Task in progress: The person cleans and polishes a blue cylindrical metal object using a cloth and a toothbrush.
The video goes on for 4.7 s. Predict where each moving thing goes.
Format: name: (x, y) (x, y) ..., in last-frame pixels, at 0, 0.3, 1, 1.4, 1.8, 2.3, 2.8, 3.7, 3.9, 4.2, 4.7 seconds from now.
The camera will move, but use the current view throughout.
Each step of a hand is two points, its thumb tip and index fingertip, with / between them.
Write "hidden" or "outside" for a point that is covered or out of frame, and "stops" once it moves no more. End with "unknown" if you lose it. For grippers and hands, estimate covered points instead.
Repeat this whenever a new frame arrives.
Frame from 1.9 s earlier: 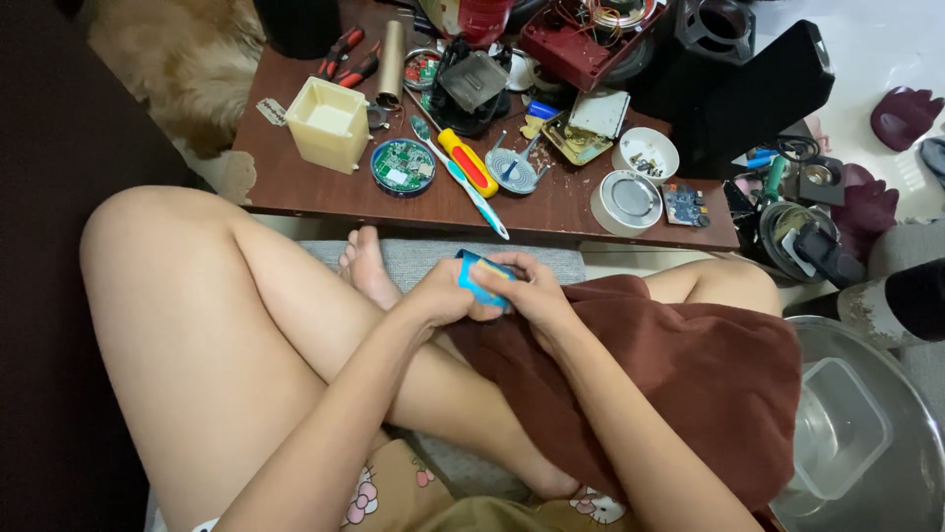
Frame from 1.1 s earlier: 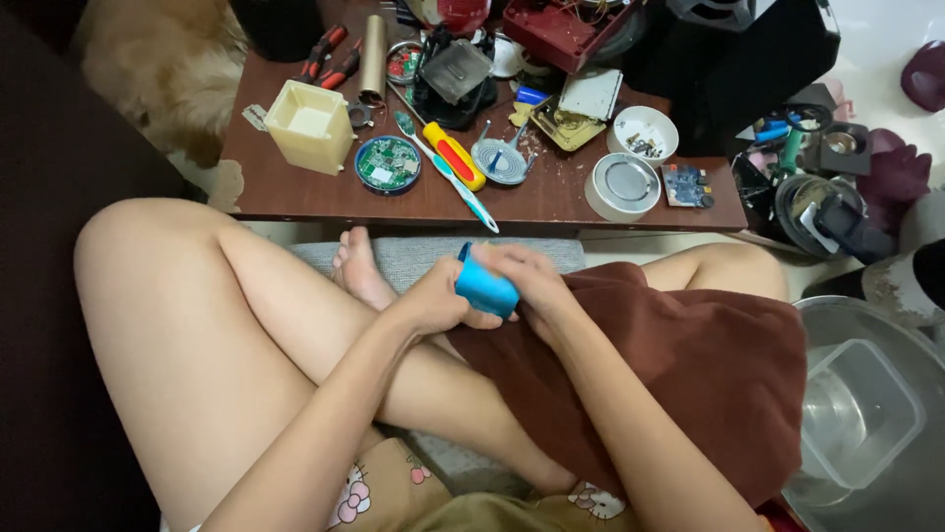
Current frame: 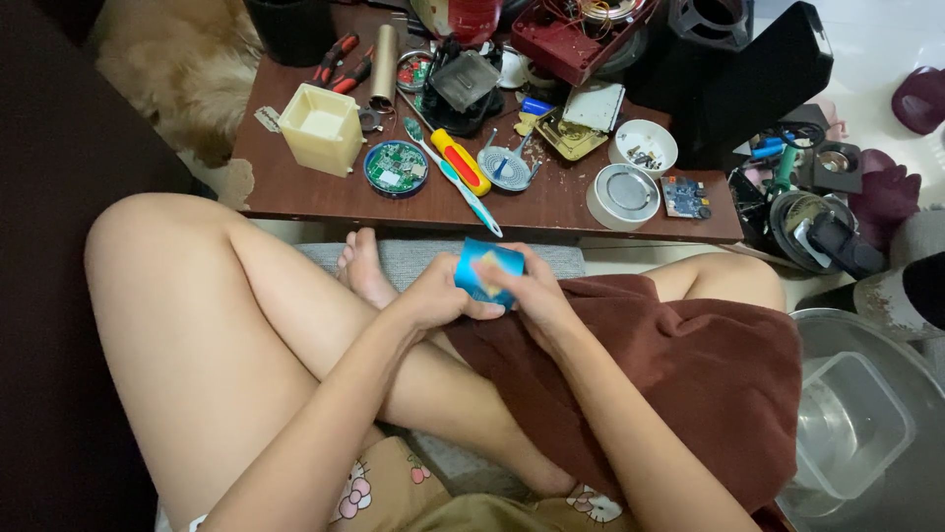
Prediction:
small yellow polishing cloth: (489, 273) (486, 280) (504, 255) (495, 265) (506, 261) (485, 283) (487, 277) (491, 281) (499, 264) (505, 259) (492, 271)
left hand: (497, 314)/(503, 290) (496, 312)/(503, 288) (501, 313)/(506, 286) (502, 313)/(506, 284) (500, 329)/(512, 306) (502, 318)/(500, 288) (503, 314)/(502, 286) (506, 311)/(501, 281) (506, 317)/(509, 289) (507, 319)/(509, 294) (504, 306)/(503, 268)
right hand: (490, 253)/(488, 254) (489, 263)/(491, 252) (494, 254)/(493, 251) (489, 258)/(490, 253) (504, 241)/(497, 259) (470, 284)/(482, 255) (479, 274)/(486, 257) (481, 274)/(484, 250) (493, 251)/(486, 252) (507, 241)/(501, 262) (486, 261)/(483, 254)

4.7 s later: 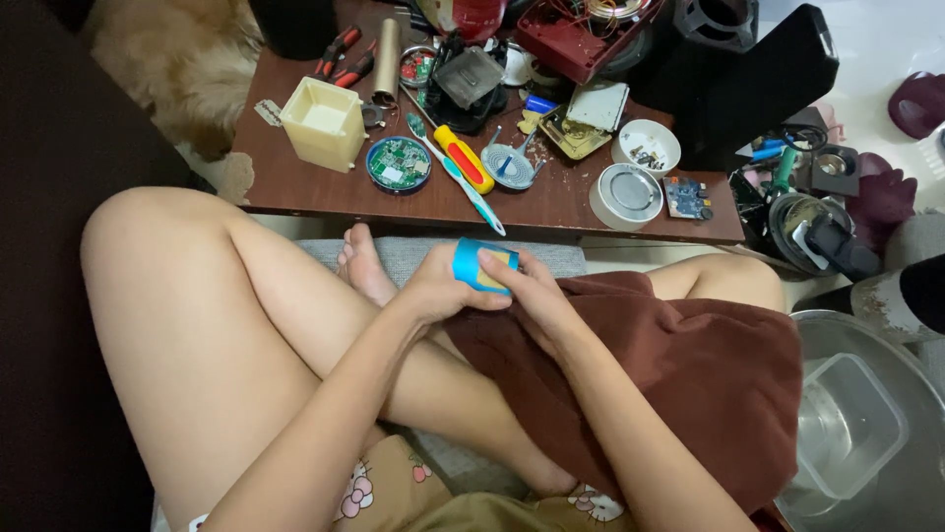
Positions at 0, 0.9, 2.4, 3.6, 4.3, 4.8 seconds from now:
small yellow polishing cloth: (493, 269) (498, 265) (508, 254) (517, 248) (517, 248) (506, 257)
right hand: (487, 259)/(483, 252) (496, 247)/(487, 249) (508, 239)/(499, 253) (512, 234)/(509, 255) (508, 240)/(497, 249) (498, 245)/(494, 248)

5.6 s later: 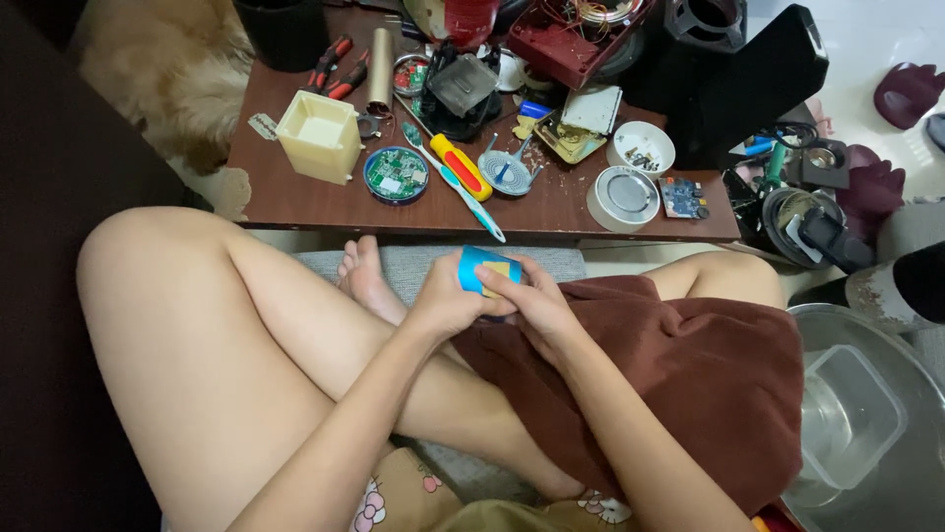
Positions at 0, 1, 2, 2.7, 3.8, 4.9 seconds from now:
blue metal cylinder: (487, 272) (496, 270) (468, 288) (474, 288) (477, 299) (475, 289)
small yellow polishing cloth: (496, 278) (510, 249) (493, 271) (481, 278) (485, 266) (487, 277)
left hand: (510, 307)/(499, 272) (526, 317)/(512, 268) (427, 227)/(449, 262) (433, 224)/(458, 258) (456, 226)/(468, 255) (435, 221)/(461, 252)
right hand: (486, 272)/(490, 260) (507, 245)/(504, 253) (496, 258)/(484, 264) (478, 274)/(482, 273) (487, 259)/(482, 277) (484, 269)/(480, 271)

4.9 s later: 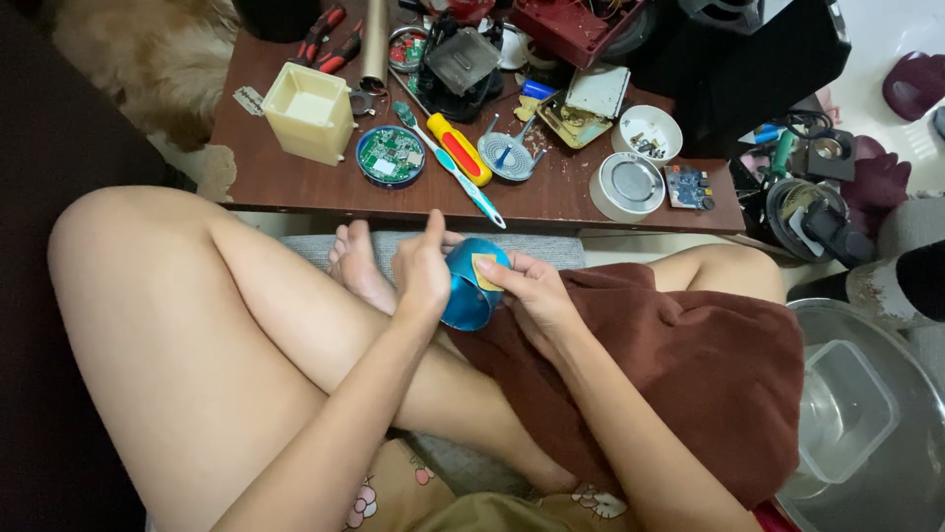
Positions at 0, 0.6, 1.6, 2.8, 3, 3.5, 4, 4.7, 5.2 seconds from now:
small yellow polishing cloth: (487, 272) (500, 257) (480, 262) (490, 261) (487, 263) (489, 265) (490, 271) (484, 276) (483, 275)
left hand: (433, 212)/(460, 244) (431, 211)/(459, 245) (456, 214)/(472, 248) (441, 208)/(470, 240) (456, 212)/(471, 243) (427, 207)/(458, 231) (416, 205)/(457, 230) (446, 208)/(469, 242) (459, 214)/(477, 245)
right hand: (484, 263)/(479, 265) (507, 244)/(485, 256) (495, 255)/(489, 272) (494, 253)/(487, 257) (487, 259)/(487, 262) (491, 257)/(483, 256) (490, 258)/(485, 253) (482, 267)/(480, 261) (483, 265)/(483, 263)

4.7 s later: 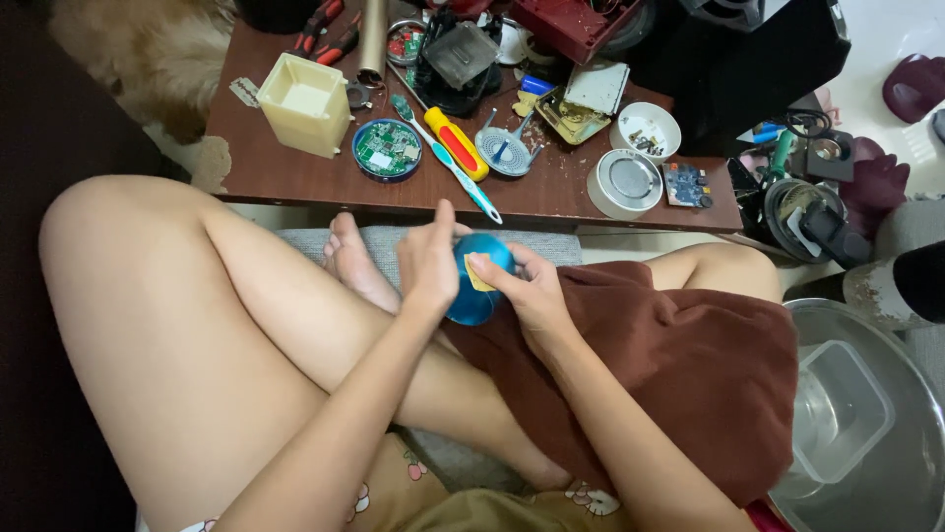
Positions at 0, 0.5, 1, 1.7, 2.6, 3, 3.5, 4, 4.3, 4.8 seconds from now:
small yellow polishing cloth: (480, 272) (479, 271) (497, 251) (484, 260) (485, 265) (485, 260) (480, 277) (479, 273) stops
left hand: (442, 203)/(466, 238) (456, 209)/(473, 241) (458, 204)/(481, 236) (466, 208)/(484, 241) (481, 219)/(482, 249) (478, 219)/(481, 245) (482, 221)/(479, 249) (488, 225)/(482, 248) (485, 222)/(480, 248) (469, 212)/(476, 237)
right hand: (478, 263)/(476, 257) (480, 261)/(480, 259) (505, 240)/(492, 256) (492, 248)/(486, 265) (488, 250)/(492, 270) (490, 250)/(490, 269) (484, 257)/(490, 275) (486, 259)/(494, 271) (483, 259)/(494, 272) (483, 251)/(490, 274)

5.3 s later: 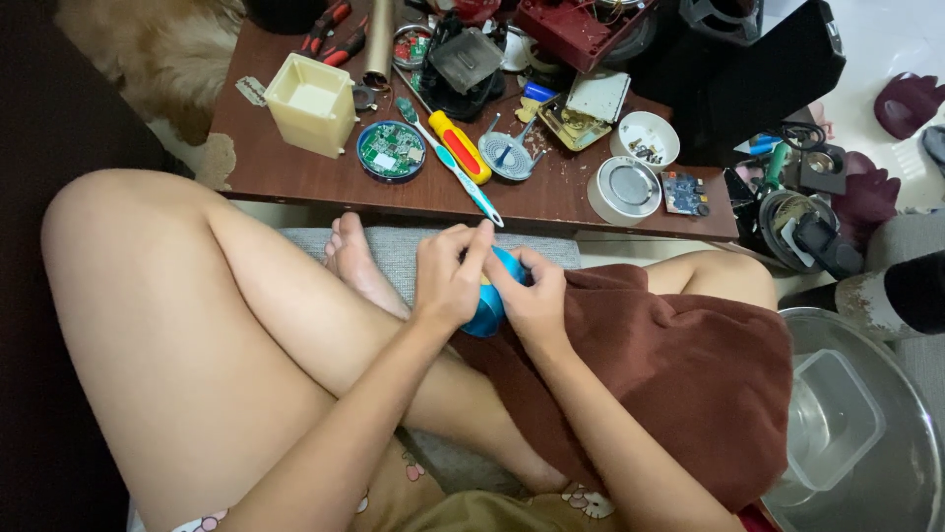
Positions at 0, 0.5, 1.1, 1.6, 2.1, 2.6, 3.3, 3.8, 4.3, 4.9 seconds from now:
blue metal cylinder: (490, 291) (482, 284) (483, 281) (481, 280) (480, 282) (494, 291) (497, 297) (433, 282) (413, 291) (409, 286)
small yellow polishing cloth: (486, 275) (481, 270) (482, 269) (482, 273) (495, 256) (515, 256) (519, 266) (447, 284) (429, 289) (433, 260)
left hand: (487, 226)/(484, 249) (467, 212)/(480, 237) (458, 207)/(478, 233) (448, 206)/(474, 235) (445, 202)/(475, 234) (471, 269)/(451, 268) (239, 273)/(235, 232) (342, 311)/(461, 217) (363, 316)/(413, 240) (358, 314)/(397, 237)
right hand: (486, 260)/(498, 277) (484, 257)/(490, 272) (483, 259)/(492, 273) (490, 257)/(492, 271) (497, 250)/(496, 263) (525, 243)/(509, 253) (530, 253)/(510, 265) (442, 261)/(441, 255) (426, 267)/(422, 263) (436, 240)/(428, 263)

